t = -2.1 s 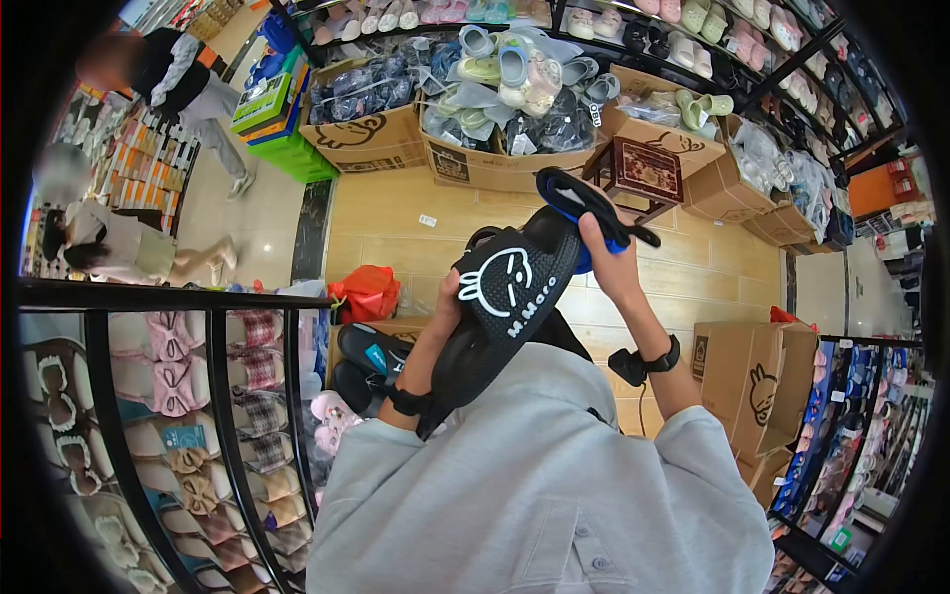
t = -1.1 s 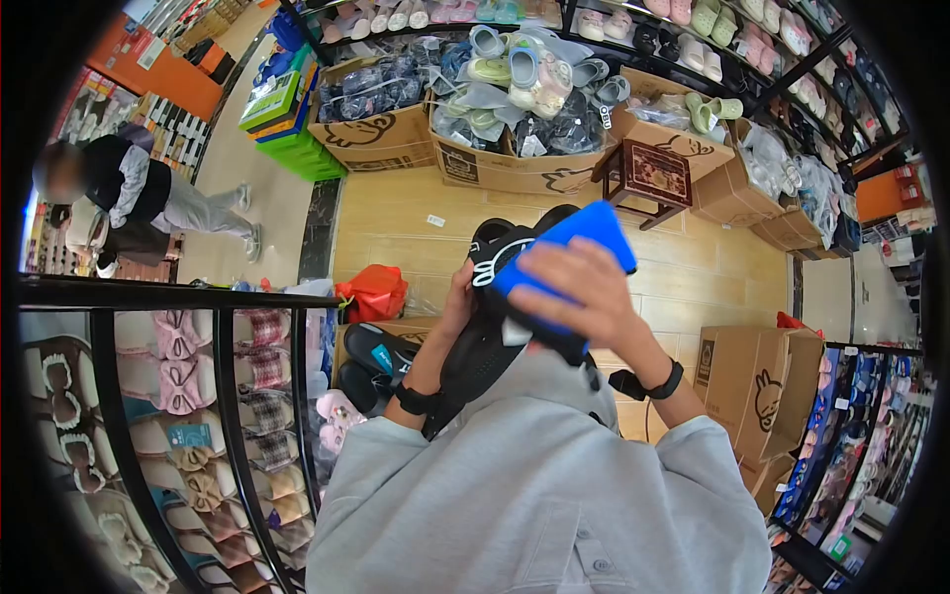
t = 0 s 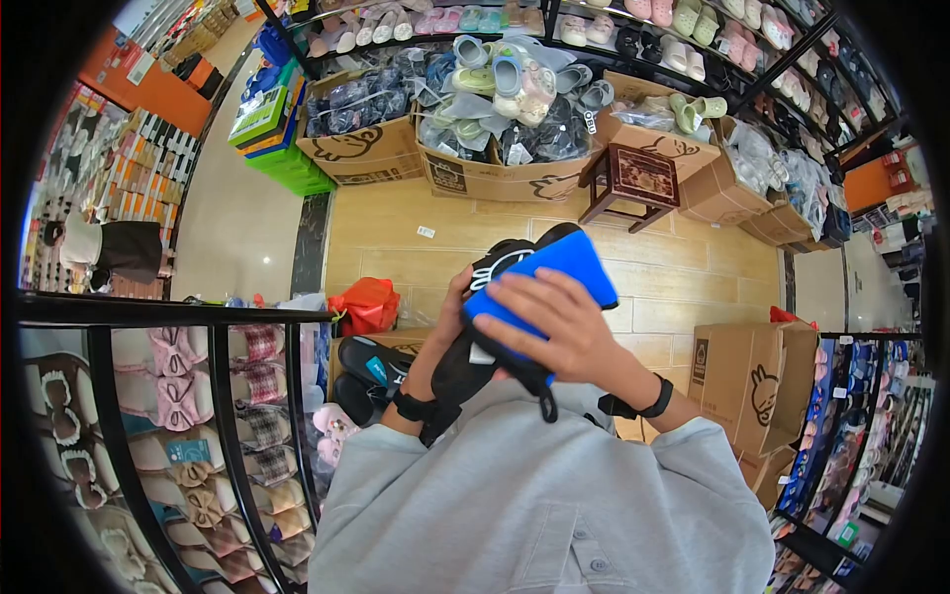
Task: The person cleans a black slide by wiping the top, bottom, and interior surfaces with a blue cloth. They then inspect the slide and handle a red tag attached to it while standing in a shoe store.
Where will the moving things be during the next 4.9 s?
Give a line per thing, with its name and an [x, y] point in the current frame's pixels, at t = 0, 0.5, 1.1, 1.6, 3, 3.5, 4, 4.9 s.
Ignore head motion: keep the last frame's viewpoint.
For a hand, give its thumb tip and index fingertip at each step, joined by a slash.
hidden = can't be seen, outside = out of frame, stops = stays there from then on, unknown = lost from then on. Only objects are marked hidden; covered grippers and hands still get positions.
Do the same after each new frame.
black slide with white rabbit print: [475, 315] [482, 320] [483, 321] [484, 317] [493, 313] [522, 322] [605, 364] [657, 475]
blue cloth with black trim: [540, 301] [558, 282] [566, 293] [570, 285] [575, 291] [606, 335] [642, 433] [719, 516]
left hand: [461, 265]/[509, 268] [458, 265]/[504, 264] [460, 270]/[503, 263] [452, 267]/[505, 260] [470, 262]/[523, 267] [511, 286]/[550, 300] [595, 339]/[614, 359] [689, 445]/[682, 463]
right hand: [502, 359]/[484, 318] [518, 350]/[499, 291] [518, 356]/[506, 302] [525, 350]/[520, 289] [529, 347]/[528, 296] [587, 364]/[561, 344] [612, 455]/[601, 452] [692, 520]/[718, 506]

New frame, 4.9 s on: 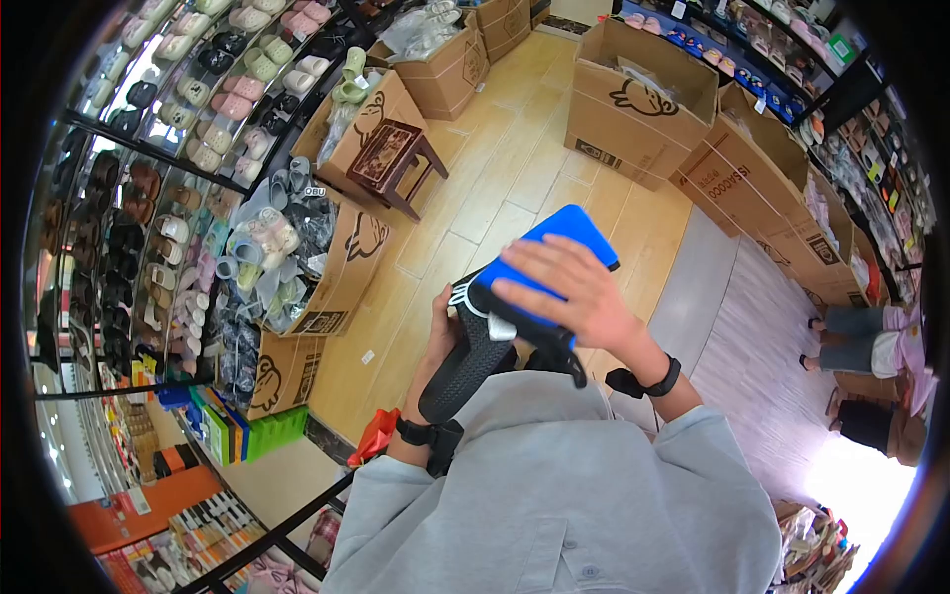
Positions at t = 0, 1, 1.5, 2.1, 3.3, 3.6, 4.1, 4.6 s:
black slide with white rabbit print: [475, 327] [488, 233] [482, 256] [450, 211] [439, 214] [445, 252] [433, 229] [434, 258]
blue cloth with black trim: [546, 275] [494, 271] [544, 179] [451, 260] [440, 258] [489, 213] [451, 275] [477, 219]
left hand: [442, 283]/[497, 284] [456, 229]/[510, 238] [461, 228]/[486, 216] [436, 207]/[465, 202] [418, 191]/[473, 215] [426, 202]/[468, 215] [412, 191]/[469, 205] [412, 199]/[461, 213]
right hand: [531, 317]/[497, 284] [459, 333]/[437, 291] [517, 208]/[528, 151] [446, 300]/[402, 296] [422, 321]/[390, 293] [475, 276]/[455, 226] [437, 350]/[404, 304] [450, 287]/[432, 225]

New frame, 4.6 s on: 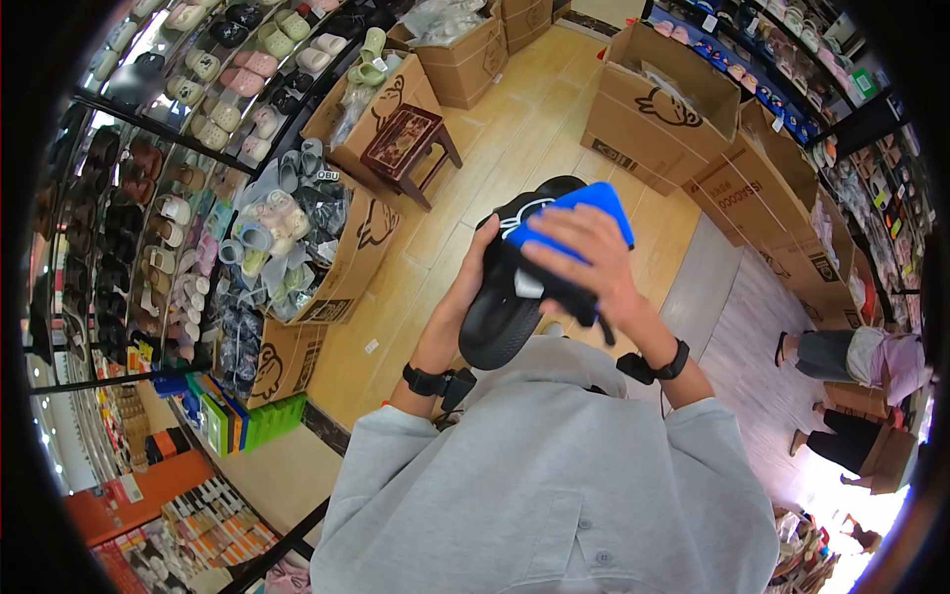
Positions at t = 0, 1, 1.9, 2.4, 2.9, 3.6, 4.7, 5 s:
black slide with white rabbit print: [508, 275] [544, 290] [603, 314] [623, 301] [623, 278] [624, 281] [679, 328] [697, 310]
blue cloth with black trim: [573, 247] [628, 262] [686, 302] [730, 277] [709, 282] [689, 295] [761, 352] [698, 367]
left hand: [490, 211]/[535, 229] [532, 239]/[556, 245] [600, 252]/[626, 266] [620, 235]/[650, 259] [629, 218]/[661, 254] [640, 230]/[661, 271] [701, 274]/[710, 307] [704, 270]/[719, 309]
right hand: [538, 312]/[526, 248] [597, 328]/[589, 272] [649, 352]/[656, 300] [695, 306]/[715, 253] [660, 308]/[685, 260] [636, 329]/[657, 285] [722, 358]/[754, 326] [639, 397]/[662, 359]

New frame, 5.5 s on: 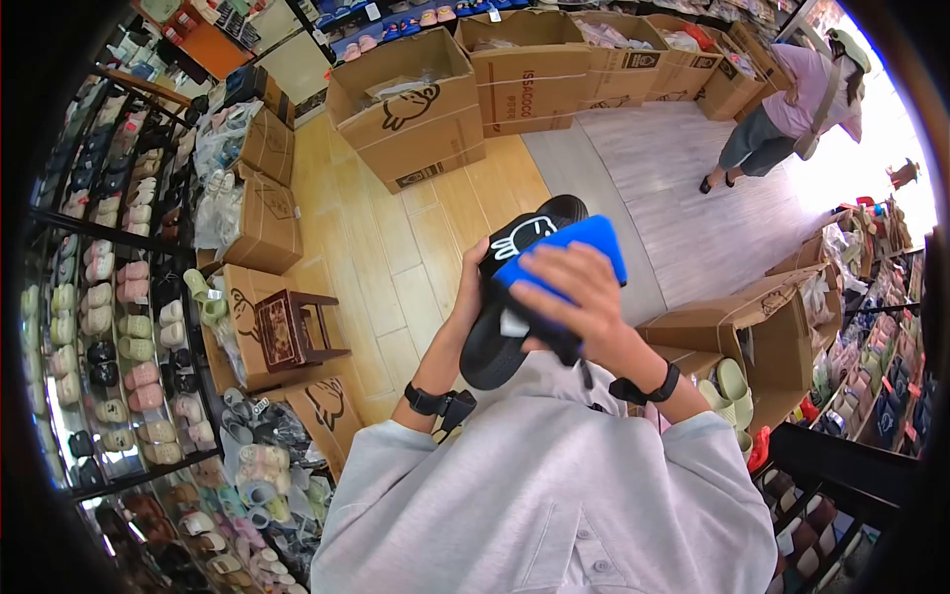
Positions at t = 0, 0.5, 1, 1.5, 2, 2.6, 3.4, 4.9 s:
black slide with white rabbit print: [502, 290] [516, 288] [526, 266] [513, 296] [554, 269] [643, 258] [707, 271] [747, 284]
blue cloth with black trim: [561, 278] [587, 253] [533, 342] [582, 260] [615, 295] [667, 326] [730, 324] [796, 322]
left hand: [480, 236]/[528, 237] [485, 230]/[538, 240] [490, 230]/[545, 240] [482, 243]/[535, 262] [532, 230]/[583, 249] [620, 231]/[651, 256] [700, 238]/[705, 273] [754, 254]/[752, 290]
right hand: [521, 343]/[517, 284] [558, 304]/[555, 257] [516, 386]/[486, 383] [540, 298]/[547, 244] [598, 349]/[583, 325] [642, 380]/[639, 350] [710, 342]/[708, 326] [768, 326]/[788, 301]

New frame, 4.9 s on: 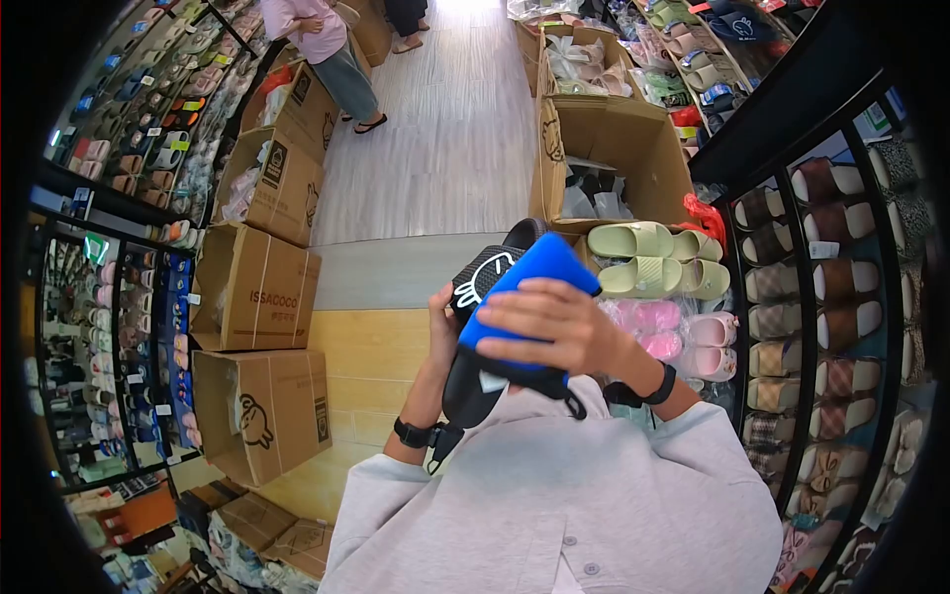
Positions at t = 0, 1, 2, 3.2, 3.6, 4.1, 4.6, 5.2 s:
black slide with white rabbit print: [475, 297] [525, 252] [517, 302] [521, 314] [525, 287] [525, 311] [531, 314] [533, 320]
blue cloth with black trim: [530, 309] [571, 288] [586, 240] [596, 271] [567, 329] [604, 263] stops
left hand: [439, 282]/[491, 276] [495, 227]/[547, 230] [482, 255]/[524, 258] [490, 264]/[542, 266] [494, 253]/[553, 266] [494, 260]/[545, 260] [497, 259]/[544, 262] [506, 268]/[548, 270]
right hand: [509, 375]/[485, 341] [551, 354]/[530, 323] [568, 274]/[565, 228] [580, 340]/[565, 283] [547, 401]/[528, 366] [570, 318]/[567, 260] [580, 311]/[575, 256] [582, 311]/[579, 254]

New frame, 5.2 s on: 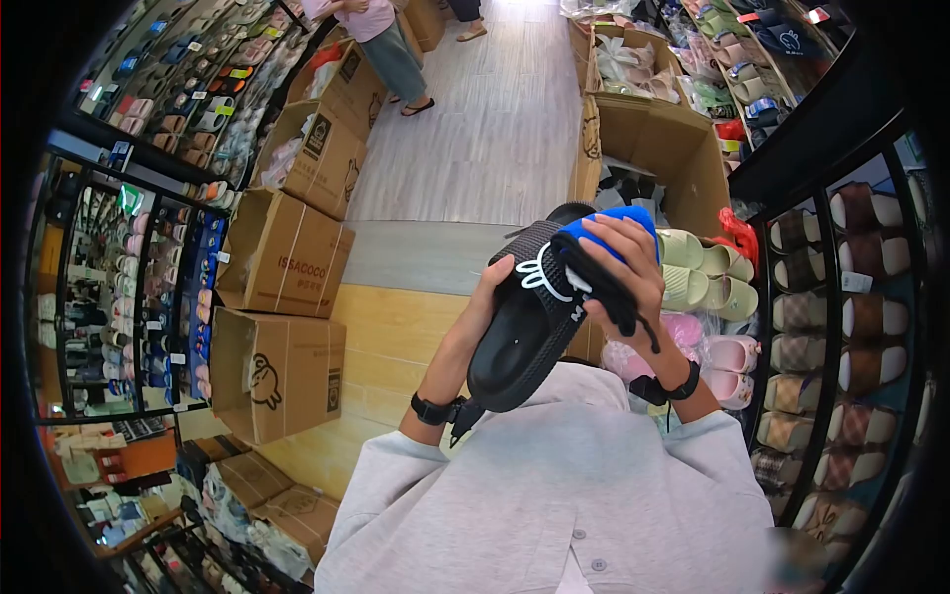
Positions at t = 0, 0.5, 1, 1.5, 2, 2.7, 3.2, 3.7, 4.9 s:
black slide with white rabbit print: [530, 307] [520, 310] [518, 315] [514, 283] [523, 311] [518, 311] [523, 317] [522, 279] [521, 291]
blue cloth with black trim: [606, 260] [586, 273] [584, 284] [526, 350] [581, 244] [579, 240] [581, 244] [532, 355] [546, 344]
left hand: [506, 248]/[555, 258] [490, 249]/[542, 262] [491, 259]/[540, 263] [479, 245]/[538, 257] [483, 255]/[537, 264] [481, 250]/[534, 258] [493, 256]/[542, 266] [490, 244]/[545, 252] [492, 250]/[548, 255]
right hand: [577, 301]/[581, 240] [559, 335]/[551, 282] [559, 353]/[548, 306] [503, 420]/[480, 391] [568, 283]/[561, 232] [561, 272]/[557, 221] [566, 281]/[555, 234] [510, 429]/[481, 397] [526, 418]/[502, 378]

